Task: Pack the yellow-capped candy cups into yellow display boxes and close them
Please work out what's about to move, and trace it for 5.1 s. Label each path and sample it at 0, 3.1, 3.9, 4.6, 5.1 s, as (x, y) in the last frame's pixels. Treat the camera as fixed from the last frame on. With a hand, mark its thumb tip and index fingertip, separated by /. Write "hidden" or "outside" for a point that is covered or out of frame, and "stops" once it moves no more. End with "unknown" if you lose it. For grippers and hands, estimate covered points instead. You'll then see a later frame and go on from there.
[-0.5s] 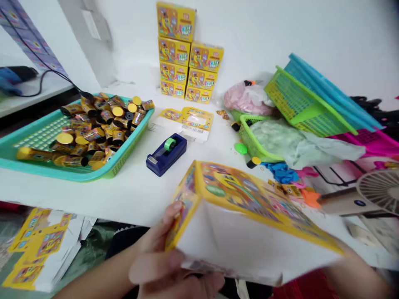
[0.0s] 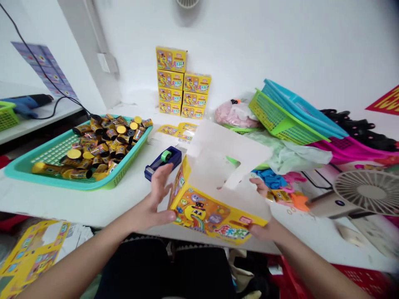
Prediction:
open yellow display box: (218, 195) hidden (195, 189) stops
left hand: (178, 216)/(171, 169) (139, 136)/(139, 130) (124, 153)/(141, 136) (121, 155)/(142, 137) unknown

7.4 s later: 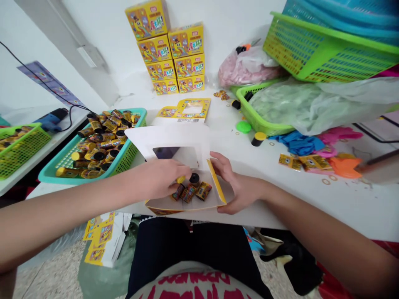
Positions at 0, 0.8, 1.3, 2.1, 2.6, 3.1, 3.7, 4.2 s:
handful of yellow-capped candy cups: (190, 189) (189, 190) (192, 189) (195, 189) (198, 186) (199, 186) (201, 185) (202, 189)
left hand: (177, 186)/(187, 183) (168, 187)/(181, 181) unknown

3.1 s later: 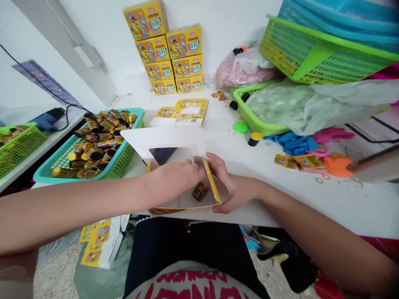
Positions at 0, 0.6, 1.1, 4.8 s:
open yellow display box: (181, 178) (181, 177) (180, 177) (173, 179)
handful of yellow-capped candy cups: (196, 186) (197, 185) (199, 189) (180, 186)
right hand: (215, 214)/(207, 152) (216, 214)/(206, 152) (214, 214)/(207, 152) outside/(361, 288)

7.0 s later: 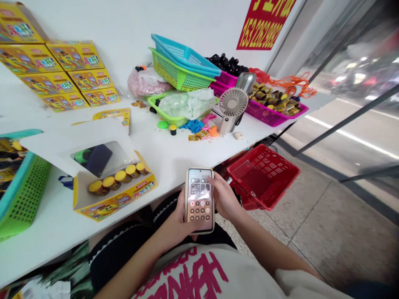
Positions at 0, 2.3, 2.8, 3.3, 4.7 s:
smartphone in pale case: (200, 200) (251, 127) stops
small cream earbud case: (238, 135) (238, 135) (239, 135) (196, 184) (150, 215)
right hand: (208, 178)/(205, 174) (251, 132)/(254, 129) (242, 133)/(245, 130) (196, 191)/(197, 175) (162, 225)/(170, 200)

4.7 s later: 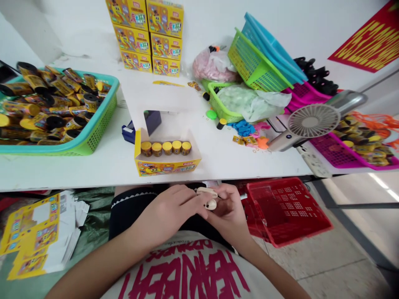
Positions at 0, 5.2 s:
open yellow display box: (166, 148) (174, 148)
left hand: (201, 207)/(212, 198) (89, 135)/(86, 125)
right hand: (202, 211)/(217, 191) (196, 168)/(195, 129)

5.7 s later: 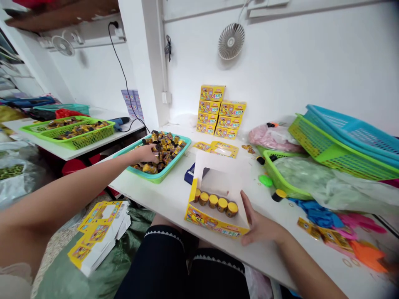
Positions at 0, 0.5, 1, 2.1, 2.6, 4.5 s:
open yellow display box: (217, 203) (209, 188) stops
handful of yellow-capped candy cups: (155, 151) (185, 187) (175, 179) (172, 190) (181, 194) (181, 200)
left hand: (161, 163)/(159, 153) (194, 205)/(193, 180) (186, 190)/(184, 174) (171, 182)/(185, 175) (187, 186)/(200, 199) (187, 192)/(191, 188)
right hand: (248, 237)/(242, 186) (209, 211)/(207, 191) (199, 203)/(199, 196) (202, 195)/(198, 186) (195, 187)/(187, 176) unknown

